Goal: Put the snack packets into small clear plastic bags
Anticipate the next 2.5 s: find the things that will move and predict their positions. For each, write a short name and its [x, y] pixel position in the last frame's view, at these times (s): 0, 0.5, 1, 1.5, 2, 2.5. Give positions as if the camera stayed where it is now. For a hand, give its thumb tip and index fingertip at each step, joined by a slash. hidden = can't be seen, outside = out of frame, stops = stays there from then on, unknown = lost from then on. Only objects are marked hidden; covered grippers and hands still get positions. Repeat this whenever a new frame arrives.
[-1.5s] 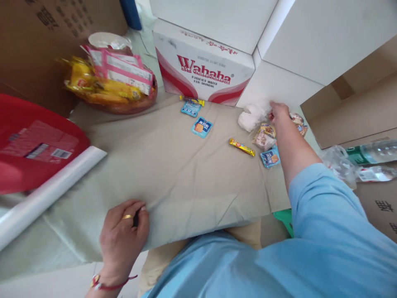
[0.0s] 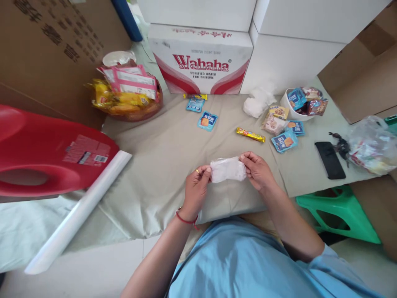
clear plastic wrap sheet: [228, 170] [215, 167] [212, 154] [173, 185] [183, 191] [186, 189]
translucent pink bowl: [132, 106] [132, 106] [132, 106] [132, 106] [140, 121] [188, 93]
pile of assorted snack packets: [126, 89] [126, 89] [126, 89] [126, 89] [134, 107] [193, 95]
left hand: [212, 167]/[214, 174] [203, 171]/[206, 172] [201, 150]/[199, 154] [155, 175]/[160, 185] [168, 185]/[174, 191] [169, 185]/[172, 190]
right hand: [240, 155]/[243, 159] [229, 164]/[226, 164] [234, 174]/[226, 175] [191, 133]/[185, 128] [164, 132]/[164, 132] [209, 107]/[217, 112]

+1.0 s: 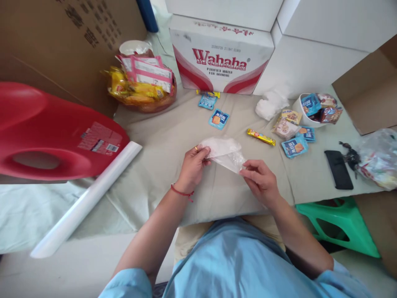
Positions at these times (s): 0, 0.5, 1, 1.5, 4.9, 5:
clear plastic wrap sheet: [223, 153] [181, 182] [191, 188] [193, 186] hidden [194, 188]
translucent pink bowl: [148, 98] [148, 98] [153, 114] [206, 91] [250, 173] [250, 173]
pile of assorted snack packets: [141, 81] [141, 81] [148, 99] [210, 93] [217, 108] [217, 108]
left hand: [213, 149]/[209, 153] [165, 170]/[168, 180] [176, 181]/[181, 187] [176, 181]/[179, 187] unknown
right hand: [244, 176]/[236, 176] [203, 131]/[197, 125] [174, 127]/[175, 127] [225, 106]/[231, 112] [329, 84]/[325, 86] [265, 87]/[264, 91]

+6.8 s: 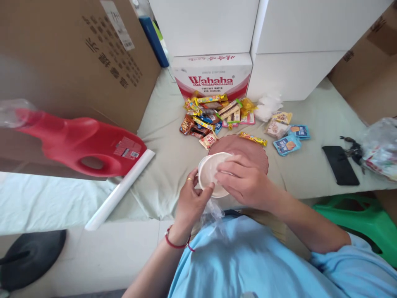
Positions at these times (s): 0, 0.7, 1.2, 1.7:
clear plastic wrap sheet: [214, 217] [221, 211] [215, 201] [218, 202]
white paper cup: [214, 174] [217, 165] [195, 161] [225, 158]
crumpled wad of plastic wrap: [215, 171] [227, 177] [240, 139] [254, 97]
left hand: [214, 181]/[204, 171] [216, 171]/[204, 159] [187, 165]/[186, 164] [210, 161]/[211, 153]
right hand: [222, 184]/[211, 183] [226, 183]/[223, 168] unknown

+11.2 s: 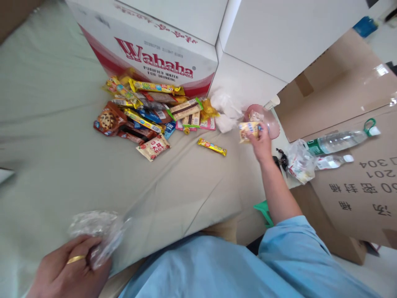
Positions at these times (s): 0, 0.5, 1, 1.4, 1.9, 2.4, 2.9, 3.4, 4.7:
clear plastic wrap sheet: hidden hidden [96, 234] [164, 228] [178, 202] [180, 199] [185, 201] [199, 196] [171, 215]

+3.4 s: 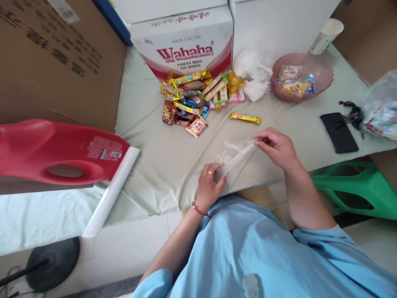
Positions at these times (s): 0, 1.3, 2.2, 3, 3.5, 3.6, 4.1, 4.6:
clear plastic wrap sheet: [234, 157] [215, 172] [215, 173] [225, 158] [220, 159] [220, 160] [209, 166] [207, 168]
left hand: [225, 174]/[223, 168] [184, 168]/[188, 174] unknown
right hand: [255, 140]/[254, 138] [247, 159]/[248, 159] [230, 145]/[232, 150] [243, 125]/[241, 121] [236, 170]/[228, 164] [237, 170]/[231, 161] [241, 173]/[236, 161] [228, 166]/[222, 152]

